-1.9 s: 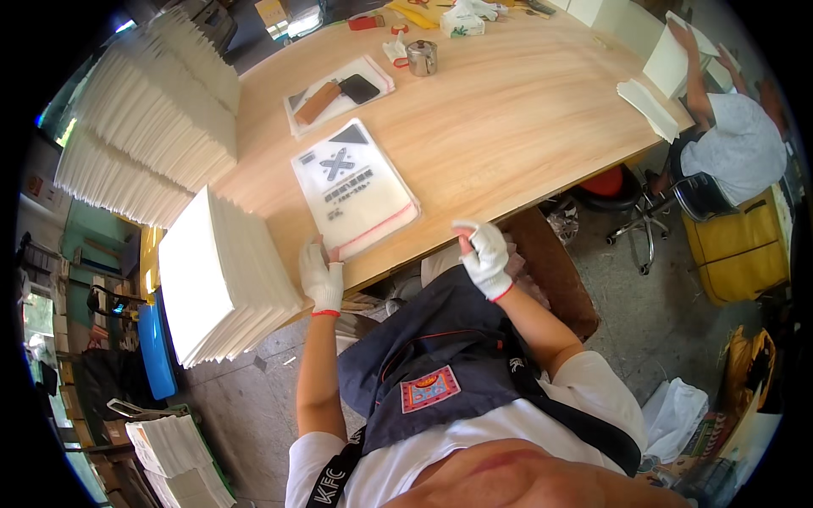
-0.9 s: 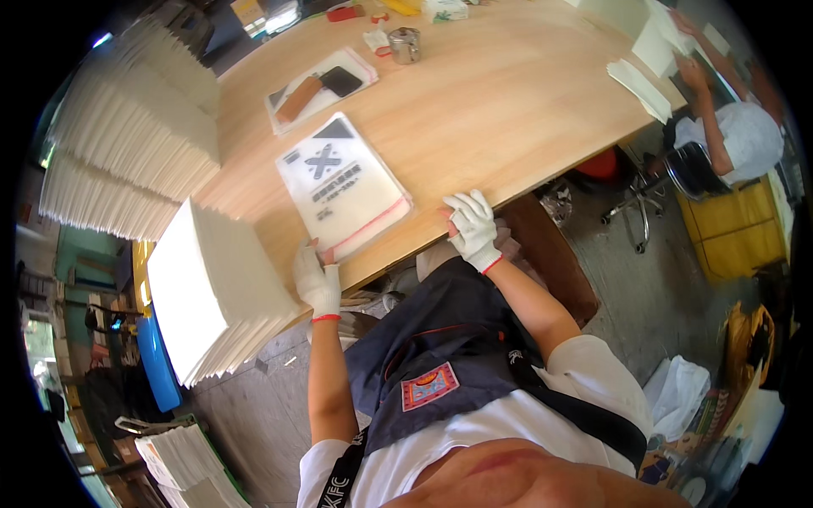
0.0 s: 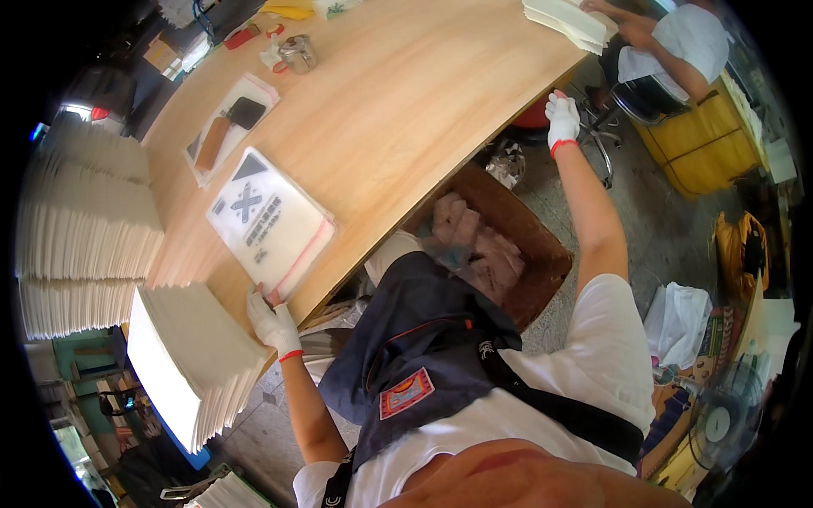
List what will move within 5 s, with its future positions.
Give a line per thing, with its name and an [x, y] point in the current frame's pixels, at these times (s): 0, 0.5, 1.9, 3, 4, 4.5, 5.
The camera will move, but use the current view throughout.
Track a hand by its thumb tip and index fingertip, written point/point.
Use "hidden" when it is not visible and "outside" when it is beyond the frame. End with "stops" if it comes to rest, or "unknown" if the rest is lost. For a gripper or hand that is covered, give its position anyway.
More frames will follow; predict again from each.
fanned pile of cream paper: [565, 20] [565, 20] [454, 97] [440, 107] stops
cream paper booklet: hidden hidden [456, 93] [415, 182] [350, 243] [348, 271] [351, 281]
printed clear plastic sleeve: [271, 224] [271, 224] [271, 224] [267, 221] [263, 229] [285, 252] [308, 248]
left hand: [274, 293]/[263, 287] [265, 301]/[249, 294] [270, 296]/[253, 290] [275, 269]/[275, 256] [266, 274]/[266, 255] [325, 252]/[321, 235] [363, 273]/[373, 257]
right hand: [560, 97]/[554, 92] [586, 83]/[584, 82] [518, 140]/[514, 145] [482, 180]/[466, 164] [407, 247]/[397, 241] [401, 288]/[388, 283] [401, 301]/[393, 298]

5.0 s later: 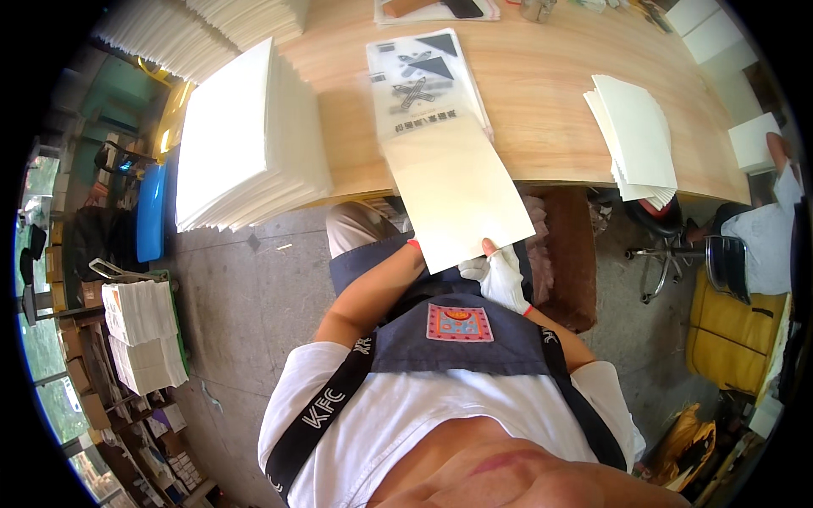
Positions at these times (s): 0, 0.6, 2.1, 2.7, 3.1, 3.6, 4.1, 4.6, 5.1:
cream paper booklet: [457, 192] [456, 155] [433, 136] [428, 149] [337, 115] [223, 128] stops
cream paper booklet: [636, 133] [636, 133] [636, 133] [636, 133] [636, 133] [636, 133] [636, 133] [637, 137] [628, 153]
printed clear plastic sleeve: [434, 140] [451, 147] [433, 138] [428, 149] [337, 115] [222, 129] stops
left hand: [464, 196]/[480, 190] [450, 208]/[455, 202] [402, 201]/[402, 197] [376, 196]/[377, 195] [283, 201]/[279, 196] [171, 194]/[177, 171] [192, 246]/[186, 232] [357, 223]/[357, 208] [405, 175]/[410, 151]
right hand: [489, 240]/[481, 233] [486, 210]/[478, 207] [532, 220]/[532, 199] [505, 180]/[511, 187] [424, 142]/[417, 151] [273, 88]/[293, 60] [414, 97]/[410, 78] [636, 175]/[628, 180] [634, 200]/[624, 195]

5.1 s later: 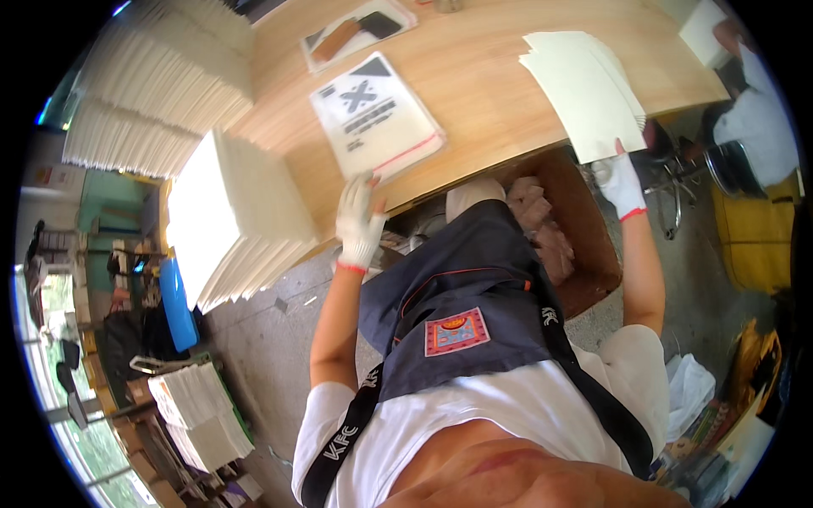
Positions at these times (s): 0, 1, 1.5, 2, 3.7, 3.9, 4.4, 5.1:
cream paper booklet: [584, 98] [445, 168] [434, 181] [416, 167] [387, 148] [387, 148] [387, 148] [397, 142]
printed clear plastic sleeve: [376, 119] [369, 120] [380, 144] [409, 159] [390, 152] [390, 152] [390, 152] [399, 146]
left hand: [381, 202]/[376, 179] [350, 161]/[361, 145] [399, 170]/[390, 153] [438, 212]/[437, 203] [398, 337]/[403, 338] [417, 317]/[424, 321] [352, 257]/[355, 257] [391, 221]/[400, 221]
right hand: [610, 142]/[598, 140] [510, 197]/[502, 185] [499, 217]/[487, 210] [460, 204]/[453, 198] [582, 323]/[577, 328] [577, 315]/[572, 320] [568, 221]/[571, 221] [404, 224]/[404, 215]

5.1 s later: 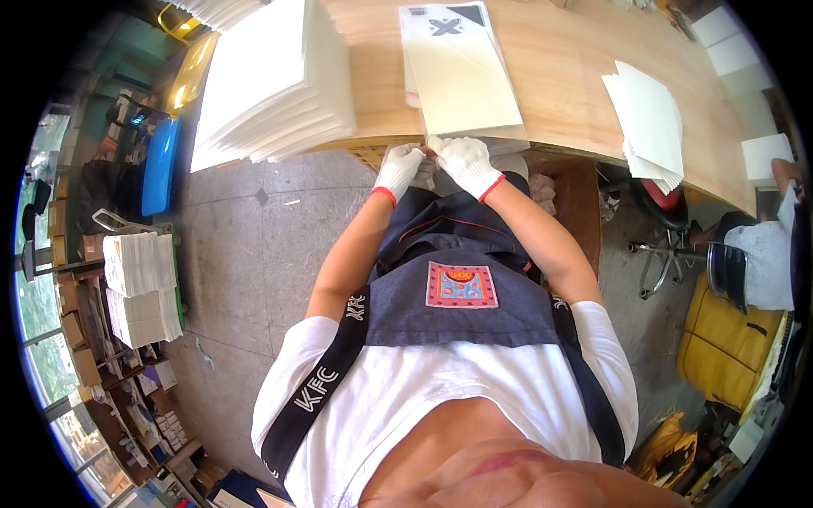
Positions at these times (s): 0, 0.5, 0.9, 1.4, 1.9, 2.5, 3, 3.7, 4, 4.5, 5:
cream paper booklet: [464, 84] [464, 90] [457, 94] [455, 99] [247, 50] [255, 61] stops
cream paper booklet: [652, 118] [652, 118] [652, 118] [652, 118] [652, 118] [650, 121] [644, 131] [546, 136] [500, 139] [495, 128] [481, 148]
printed clear plastic sleeve: [464, 88] [464, 95] [457, 94] [455, 99] [247, 50] [255, 61] stops
printed clear plastic sleeve: hidden hidden hidden hidden [453, 56] [453, 56] [453, 56] [444, 54] [449, 53] [448, 60] [458, 99]
left hand: [423, 150]/[431, 153] [407, 151]/[405, 151] [422, 148]/[411, 152] [415, 132]/[410, 139] [188, 129]/[189, 115] [321, 195]/[321, 179] [429, 102]/[433, 88] [413, 89]/[423, 80] [409, 87]/[416, 80] [422, 90]/[432, 75] [479, 155]/[491, 148]
right hand: [436, 157]/[439, 150] [567, 223]/[570, 215] [503, 148]/[507, 142] [508, 144]/[502, 156] [307, 63]/[320, 84] [639, 159]/[631, 162] [644, 176]/[634, 173] [604, 182]/[592, 162] [547, 183]/[538, 167] [522, 177]/[513, 168] [503, 200]/[493, 196]

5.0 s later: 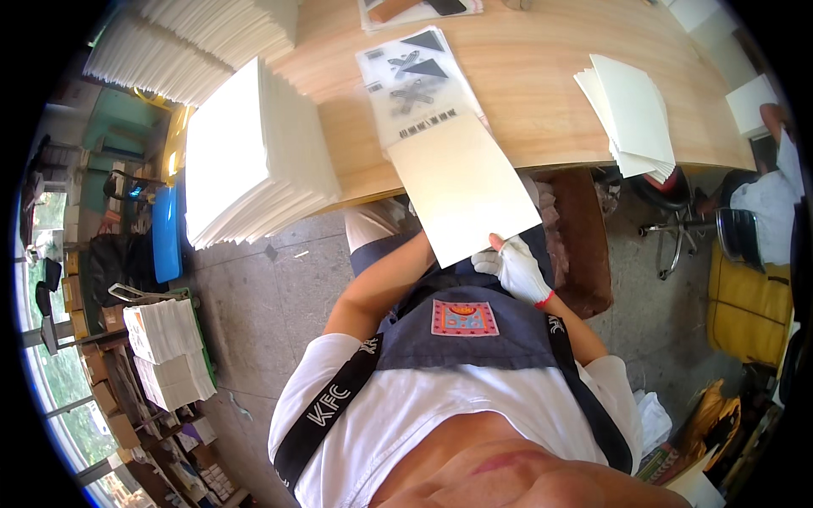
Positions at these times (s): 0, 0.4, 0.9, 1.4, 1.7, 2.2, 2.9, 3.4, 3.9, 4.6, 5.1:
cream paper booklet: [464, 187] [438, 125] [433, 124] [434, 131] [429, 127] [425, 145] [213, 138] [222, 150] stops
cream paper booklet: [634, 110] [634, 110] [634, 110] [634, 110] [634, 110] [634, 110] [634, 110] [634, 110] [633, 115] [524, 172] [477, 166]
printed clear plastic sleeve: [434, 133] [439, 129] [435, 129] [435, 136] [428, 130] [425, 145] [212, 138] [222, 150] stops
left hand: [466, 187]/[478, 176] [461, 198]/[465, 194] [410, 199]/[417, 203] [397, 207]/[397, 209] [410, 201]/[411, 198] [386, 192]/[389, 200] [182, 234]/[170, 211] [299, 258]/[297, 248] [411, 185]/[416, 176] [384, 134]/[394, 124] [386, 130]/[398, 118]
right hand: [495, 235]/[485, 231] [480, 176]/[466, 171] [422, 206]/[424, 197] [577, 243]/[577, 239] [505, 186]/[499, 168] [498, 167]/[506, 171] [270, 145]/[276, 153] [586, 141]/[579, 141] [623, 158]/[619, 162] [584, 201]/[574, 182] [528, 201]/[524, 187]

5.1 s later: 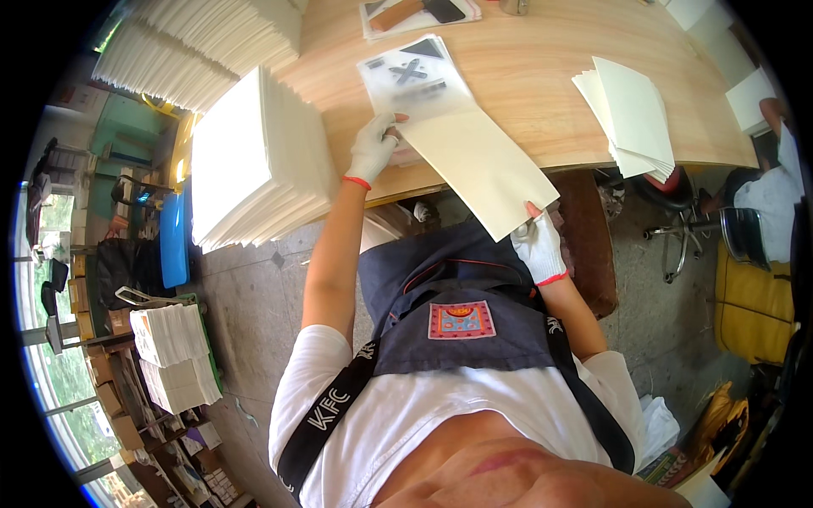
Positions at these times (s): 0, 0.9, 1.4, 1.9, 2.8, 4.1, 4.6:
cream paper booklet: [479, 169] [449, 154] [432, 127] [427, 136] [423, 151] [229, 148] [229, 148]
printed clear plastic sleeve: [419, 102] [444, 148] [435, 131] [430, 140] [423, 151] [229, 148] [229, 148]
left hand: [391, 135]/[402, 124] [468, 203]/[469, 197] [413, 202]/[419, 202] [404, 214]/[408, 218] [392, 198]/[395, 204] [378, 241]/[378, 231] [407, 142]/[413, 133]
right hand: [530, 203]/[527, 190] [484, 199]/[479, 192] [437, 205]/[434, 191] [586, 175]/[583, 176] [494, 169]/[504, 169] [627, 148]/[621, 148] [622, 162]/[620, 168]

